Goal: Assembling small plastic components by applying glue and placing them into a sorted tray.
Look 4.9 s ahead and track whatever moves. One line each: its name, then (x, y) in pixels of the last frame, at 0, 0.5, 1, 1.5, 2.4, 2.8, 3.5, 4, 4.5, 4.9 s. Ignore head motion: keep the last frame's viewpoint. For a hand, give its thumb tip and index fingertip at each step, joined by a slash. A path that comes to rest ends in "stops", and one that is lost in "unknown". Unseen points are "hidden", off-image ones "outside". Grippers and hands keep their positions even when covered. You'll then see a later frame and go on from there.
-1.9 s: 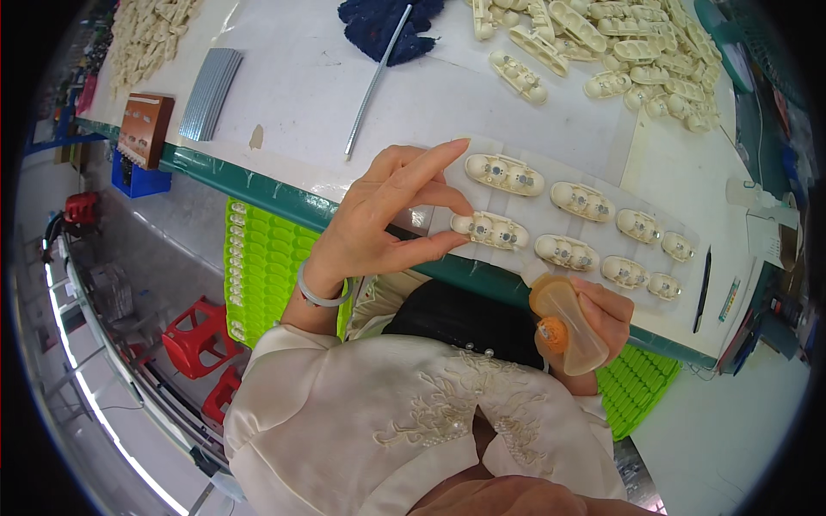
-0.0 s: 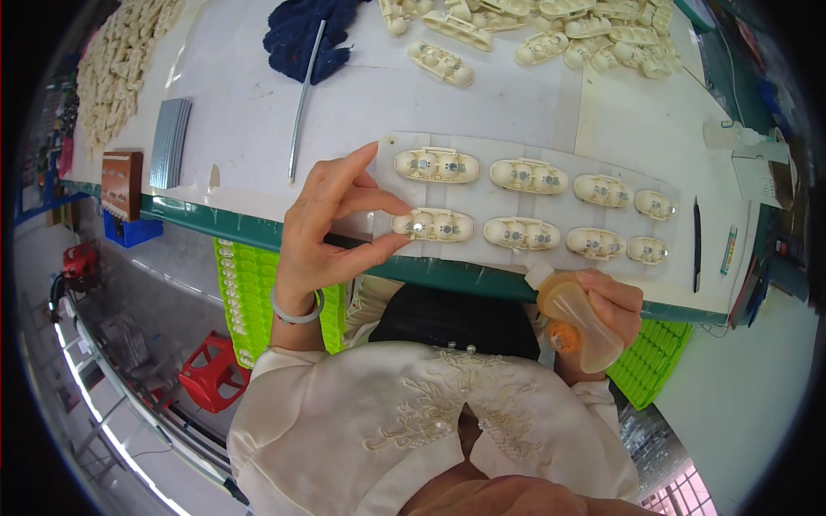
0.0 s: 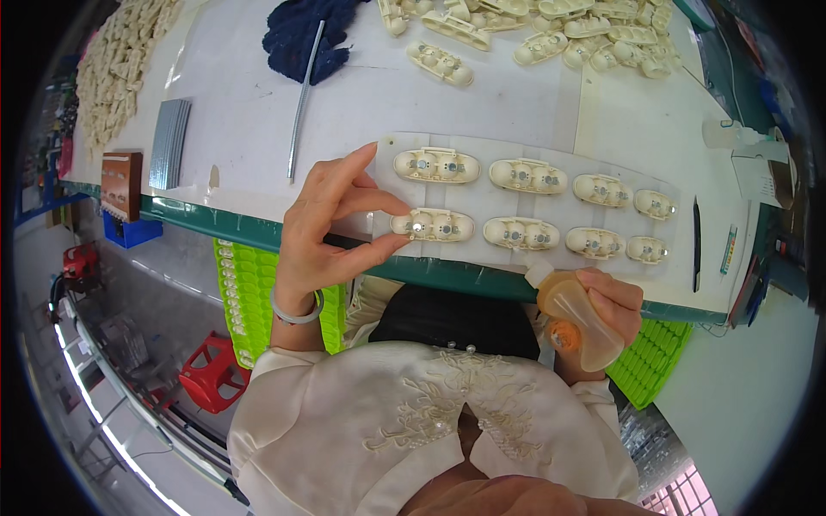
translucent amber glue bottle: (580, 320) (575, 311) (586, 312) (596, 321) (601, 318) (604, 318) (616, 322) (629, 323) (647, 324) (640, 319)
left hand: (399, 233)/(379, 142) (465, 267)/(476, 179) (480, 247)/(531, 178) (481, 250)/(532, 183) (306, 197)/(259, 169) (313, 194)/(291, 167) (310, 190)/(298, 169) stops
right hand: (560, 307)/(585, 291) (531, 311)/(581, 286) (545, 299)/(579, 283) (562, 304)/(595, 297) (563, 303)/(603, 292) (571, 310)/(605, 296) (586, 308)/(619, 299) (611, 300)/(629, 296) (629, 292)/(642, 299) (631, 293)/(631, 295)

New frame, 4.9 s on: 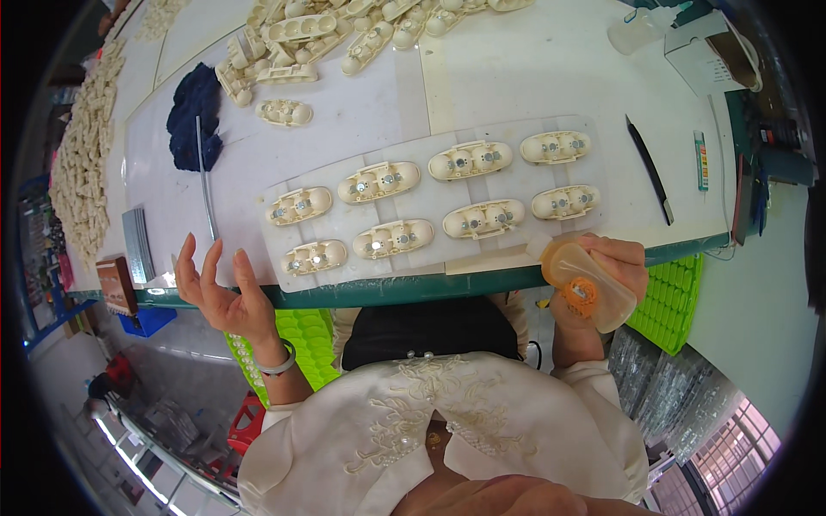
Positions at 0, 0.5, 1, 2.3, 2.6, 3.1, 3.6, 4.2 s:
translucent amber glue bottle: (589, 283) (601, 281) (593, 286) (593, 277) (589, 277) (618, 282) (614, 278) (624, 274)
left hand: (231, 253)/(220, 242) (279, 244)/(279, 221) (478, 208)/(479, 196) (483, 208)/(484, 201) (485, 210)/(487, 200) (478, 211)/(480, 201) (476, 212)/(481, 203) (504, 312)/(554, 309)
right hand: (563, 257)/(573, 256) (575, 259)/(592, 255) (567, 301)/(587, 252) (574, 270)/(585, 239) (569, 270)/(577, 243) (611, 273)/(614, 248) (596, 273)/(603, 248) (610, 254)/(617, 243)

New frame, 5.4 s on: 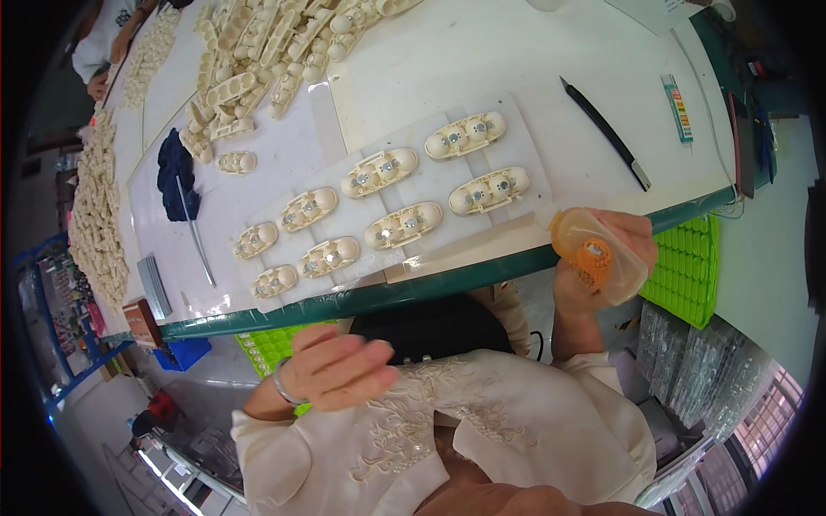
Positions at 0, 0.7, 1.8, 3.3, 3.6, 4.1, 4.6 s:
translucent amber glue bottle: (600, 255) (606, 252) (566, 303) (275, 116) (200, 135) (190, 137) (184, 148)
dark blue cloth: (177, 177) (177, 177) (177, 177) (177, 177) (214, 152) (188, 172) (189, 181)
left hand: (382, 373)/(397, 376) (303, 304)/(263, 321) (303, 298)/(291, 303) (147, 189)/(144, 184) (183, 133)/(189, 138) (158, 156)/(166, 156) (163, 166)/(157, 145)
right hand: (584, 239)/(589, 221) (597, 236)/(604, 224) (558, 292)/(569, 304) (289, 154)/(245, 81) (201, 144)/(173, 131) (188, 153)/(171, 141) (178, 164)/(170, 148)

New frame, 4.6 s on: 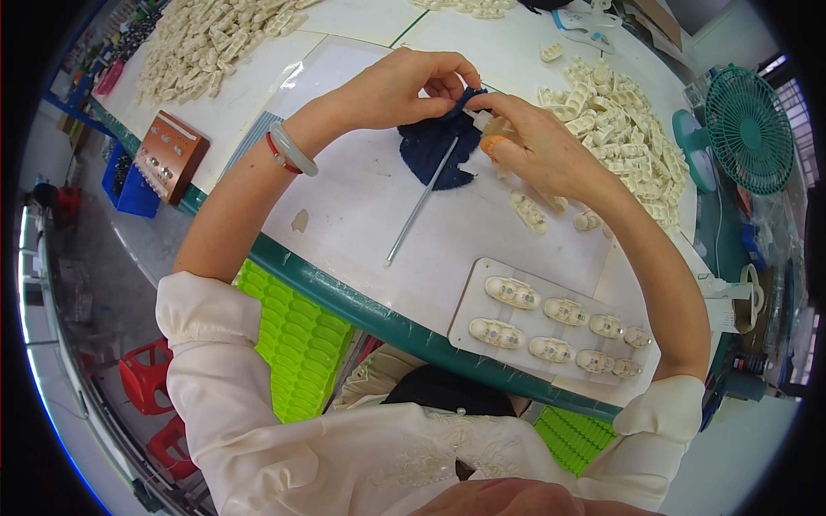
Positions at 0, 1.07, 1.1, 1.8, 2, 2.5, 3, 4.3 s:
translucent amber glue bottle: (506, 138) (520, 176) (520, 177) (508, 186) (511, 190) (525, 207) (539, 225) (698, 335)
dark blue cloth: (439, 142) (446, 140) (445, 141) (447, 156) (444, 143) (444, 152) (441, 147) (451, 126)
left hand: (449, 104)/(471, 86) (438, 118)/(453, 96) (439, 119)/(453, 98) (447, 140)/(471, 112) (448, 115)/(468, 84) (447, 132)/(468, 105) (442, 118)/(460, 94) (492, 286)/(524, 246)
right hand: (495, 143)/(476, 107) (495, 165)/(481, 137) (496, 164)/(482, 137) (489, 168)/(482, 135) (491, 173)/(486, 138) (491, 166)/(483, 139) (539, 215)/(528, 177) (691, 325)/(709, 321)

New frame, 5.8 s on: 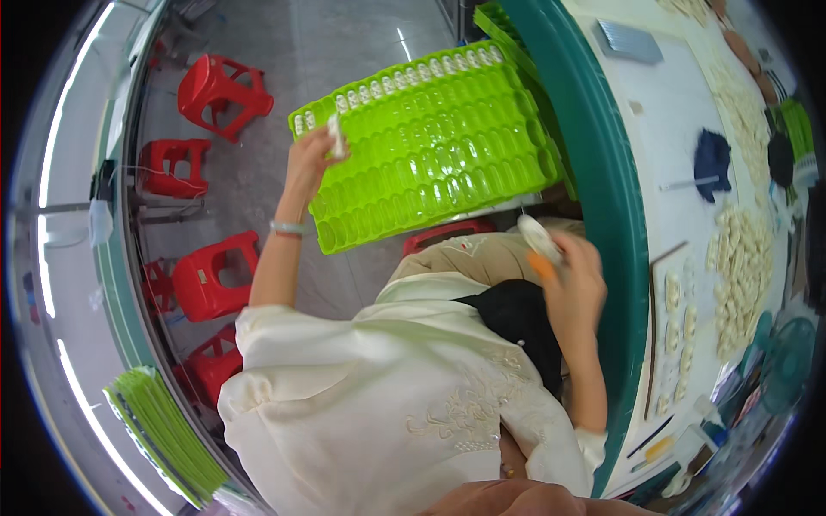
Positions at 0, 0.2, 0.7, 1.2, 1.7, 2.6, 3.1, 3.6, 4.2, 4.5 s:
cream oval plastic shell: (336, 135) (304, 212) (336, 234) (321, 245) (312, 251) stops
cream oval plastic shell: (538, 239) (518, 165) (542, 164) (543, 162) (527, 177) stops
lime green slotted tray: (419, 146) (419, 146) (419, 146) (419, 146) (413, 159) stops
left hand: (333, 131)/(344, 119) (305, 212)/(310, 206) (338, 242)/(327, 236) (327, 247)/(309, 248) (303, 226)/(315, 230) (295, 226)/(330, 229) (287, 235)/(321, 235) (274, 192)/(278, 194) (655, 278)/(675, 272) (664, 281)/(678, 270)
right hand: (556, 277)/(575, 254) (522, 181)/(535, 174) (547, 174)/(565, 172) (554, 168)/(571, 163) (552, 164)/(553, 169) (569, 171)/(549, 182) (559, 169)/(537, 182) (527, 165)/(528, 165) (657, 351)/(677, 338) (657, 347)/(672, 334)

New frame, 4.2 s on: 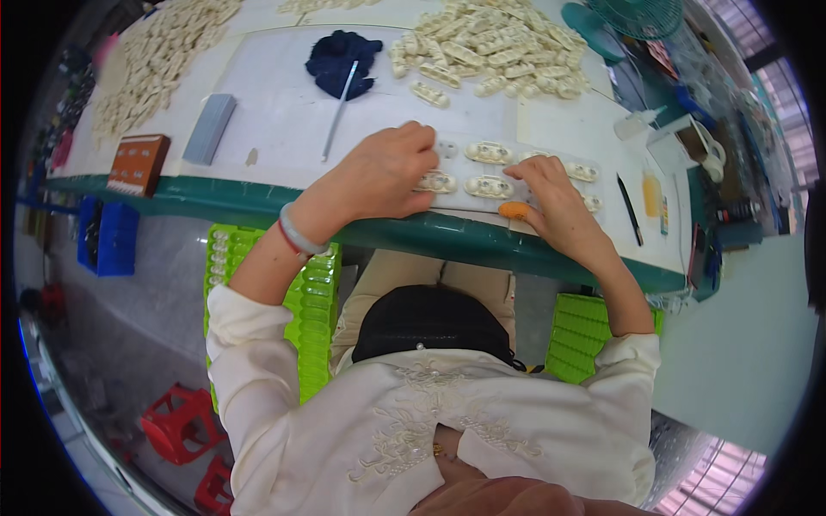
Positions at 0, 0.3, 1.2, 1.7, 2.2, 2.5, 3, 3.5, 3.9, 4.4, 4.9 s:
cream oval plastic shell: (432, 183) (444, 174) (336, 424) (319, 427) (317, 429) (317, 429) (317, 429) hidden hidden hidden hidden
cream oval plastic shell: (489, 188) (494, 196) (329, 250) (323, 262) stops
left hand: (424, 194)/(427, 168) (428, 188)/(423, 166) (337, 429)/(338, 432) (324, 428)/(324, 432) (333, 433)/(329, 441) (328, 434)/(320, 443) (331, 428)/(328, 435) (243, 436)/(241, 420) unknown
right hand: (517, 210)/(513, 180) (520, 202)/(510, 182) (336, 256)/(334, 240) (338, 262)/(347, 251) (341, 282)/(338, 278) (347, 282)/(344, 279) (347, 275)/(346, 273) (355, 296)/(348, 286) (476, 290)/(465, 278) stops

